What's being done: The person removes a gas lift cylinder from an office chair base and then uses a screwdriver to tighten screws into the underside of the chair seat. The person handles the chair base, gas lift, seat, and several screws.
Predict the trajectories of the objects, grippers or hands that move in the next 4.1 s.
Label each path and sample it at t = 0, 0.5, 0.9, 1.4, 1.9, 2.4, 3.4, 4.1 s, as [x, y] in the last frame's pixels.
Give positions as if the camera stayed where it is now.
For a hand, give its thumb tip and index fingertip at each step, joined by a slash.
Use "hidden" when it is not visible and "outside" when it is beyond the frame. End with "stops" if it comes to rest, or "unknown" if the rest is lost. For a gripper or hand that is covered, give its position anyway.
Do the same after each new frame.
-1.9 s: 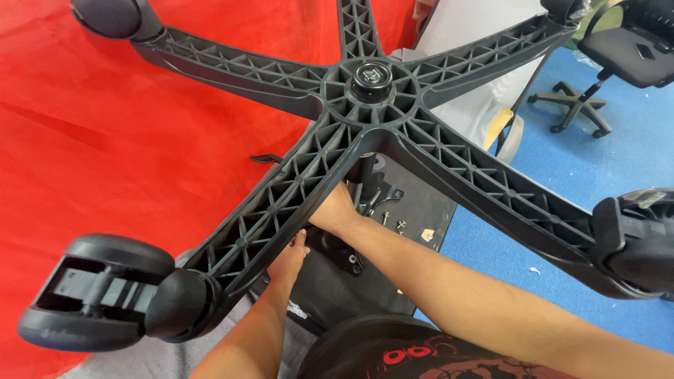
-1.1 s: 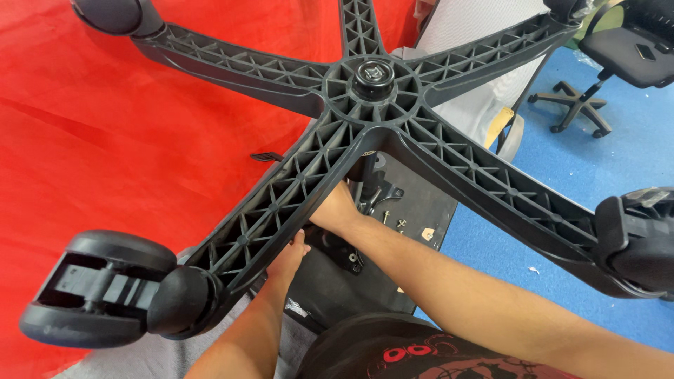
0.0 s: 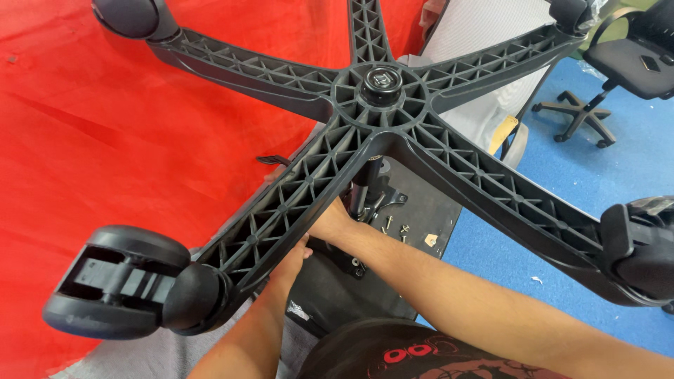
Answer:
left hand: [306, 229]/[307, 233] [307, 233]/[307, 226] [308, 228]/[308, 223] [308, 229]/[302, 230] [303, 233]/[297, 237] [295, 234]/[292, 237] [292, 242]/[295, 237] [297, 236]/[294, 234]
right hand: [295, 218]/[286, 192] [298, 216]/[303, 212] [293, 222]/[297, 212] [305, 204]/[313, 200] [311, 198]/[311, 190] [302, 196]/[307, 190] [288, 223]/[294, 229] [288, 209]/[285, 214]

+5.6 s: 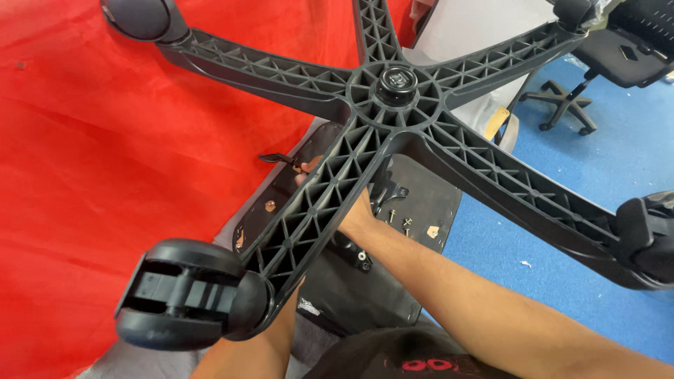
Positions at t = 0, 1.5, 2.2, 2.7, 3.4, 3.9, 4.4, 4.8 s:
right hand: [305, 180]/[306, 168] [284, 203]/[281, 192] [286, 202]/[293, 194] [295, 199]/[293, 179] [288, 198]/[285, 178] [295, 159]/[290, 163] [301, 164]/[294, 162] [268, 200]/[261, 199]

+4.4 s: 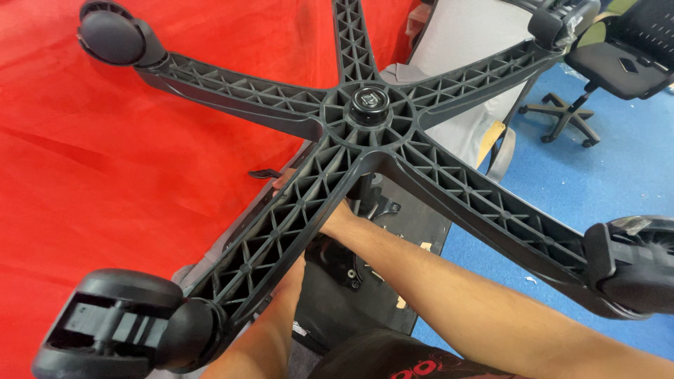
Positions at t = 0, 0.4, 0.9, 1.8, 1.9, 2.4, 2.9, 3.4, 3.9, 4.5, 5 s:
black-handled screwdriver: hidden hidden hidden hidden hidden hidden [311, 239] [323, 243] [331, 247] [327, 248] [337, 243]
left hand: [299, 239]/[292, 236] [299, 238]/[292, 236] [298, 238]/[291, 237] [304, 246]/[301, 246] [306, 246]/[302, 247] [310, 247]/[302, 245] [310, 251]/[302, 251] [304, 253]/[298, 256] [302, 254]/[302, 265] [301, 253]/[299, 254] [303, 242]/[301, 246]
right hand: [292, 182]/[285, 181] [260, 219]/[253, 218] [280, 231]/[271, 216] [299, 220]/[301, 225] [299, 216]/[303, 221] [313, 200]/[315, 199] [314, 215]/[315, 209] [317, 252]/[321, 233] [329, 251]/[333, 235] [323, 254]/[328, 239] [333, 243]/[339, 230]

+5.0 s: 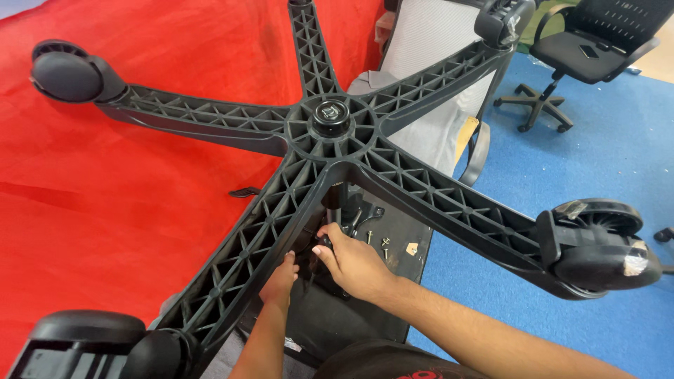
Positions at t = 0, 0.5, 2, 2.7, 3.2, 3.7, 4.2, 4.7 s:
black-handled screwdriver: [321, 248] [330, 251] [356, 266] [359, 271] [366, 276] [378, 278] [380, 279] [374, 250]
metal mounting screw: hidden hidden [343, 274] [344, 276] [351, 285] [364, 260] stops
left hand: [292, 252]/[291, 256] [303, 267]/[301, 267] [337, 263]/[345, 270] [338, 272]/[346, 273] [347, 285]/[349, 282] [365, 260]/[357, 251] [350, 272]/[340, 264] [343, 266]/[330, 261]
right hand: [317, 249]/[322, 235] [326, 260]/[335, 240] [343, 273]/[349, 263] [353, 278]/[350, 269] [357, 285]/[358, 277] [372, 289]/[373, 279] [371, 287]/[372, 278] [367, 261]/[370, 241]

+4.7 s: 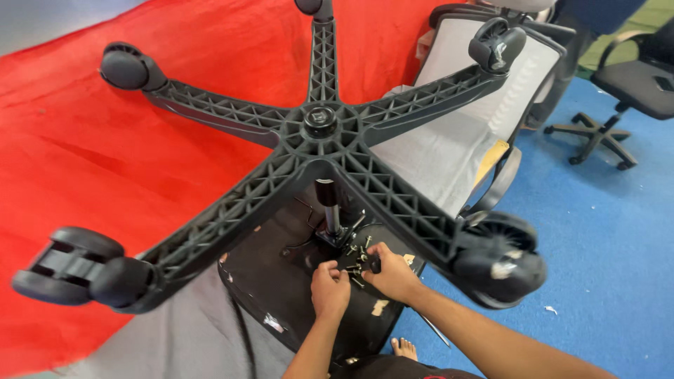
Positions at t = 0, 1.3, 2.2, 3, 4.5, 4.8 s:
black five-leg chair base with gas lift and mounting plate: [320, 128] [268, 137] [267, 144] [233, 160] outside outside
black-handled screwdriver: [374, 264] [338, 212] [335, 219] [344, 254] hidden [216, 329]
left hand: [344, 274]/[334, 266] [301, 206]/[292, 208] [303, 208]/[290, 204] [247, 250]/[256, 242] [148, 355]/[156, 340] outside
right hand: [365, 274]/[372, 254] [331, 220]/[335, 183] [331, 239]/[330, 209] [343, 265]/[336, 253] [247, 323]/[235, 304] [221, 360]/[192, 332]

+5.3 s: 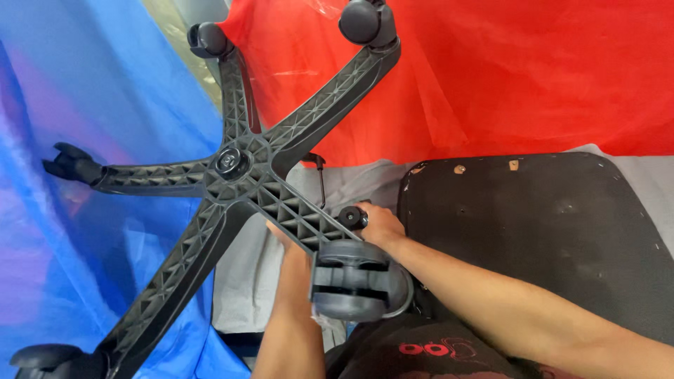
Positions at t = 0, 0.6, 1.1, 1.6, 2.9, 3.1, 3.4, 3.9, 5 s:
black five-leg chair base with gas lift and mounting plate: [236, 171] [274, 163] [330, 171] stops
black-handled screwdriver: [361, 220] [439, 236] hidden hidden hidden hidden [521, 286] [523, 284] [577, 294]
bunch of metal screws: [511, 284] [511, 284] hidden hidden [460, 227] [465, 223] [467, 222] [462, 237] [462, 237]
metal screw with washer: [495, 316] [495, 316] [495, 316] [495, 316] [495, 316] [495, 316] [495, 316] [495, 316] [535, 337]
left hand: [295, 197]/[297, 194] [313, 195]/[286, 215] [438, 268]/[406, 245] [454, 275]/[423, 246] [477, 266]/[451, 233] [482, 258]/[457, 228] [481, 263]/[464, 228] [452, 247]/[438, 221] [533, 341]/[547, 333]
right hand: [352, 234]/[354, 205] [429, 248]/[440, 224] [493, 294]/[514, 259] [491, 295]/[508, 257] [499, 293]/[519, 257] [494, 296]/[513, 259] [497, 297]/[516, 260] [499, 295]/[515, 259] [601, 248]/[570, 252]

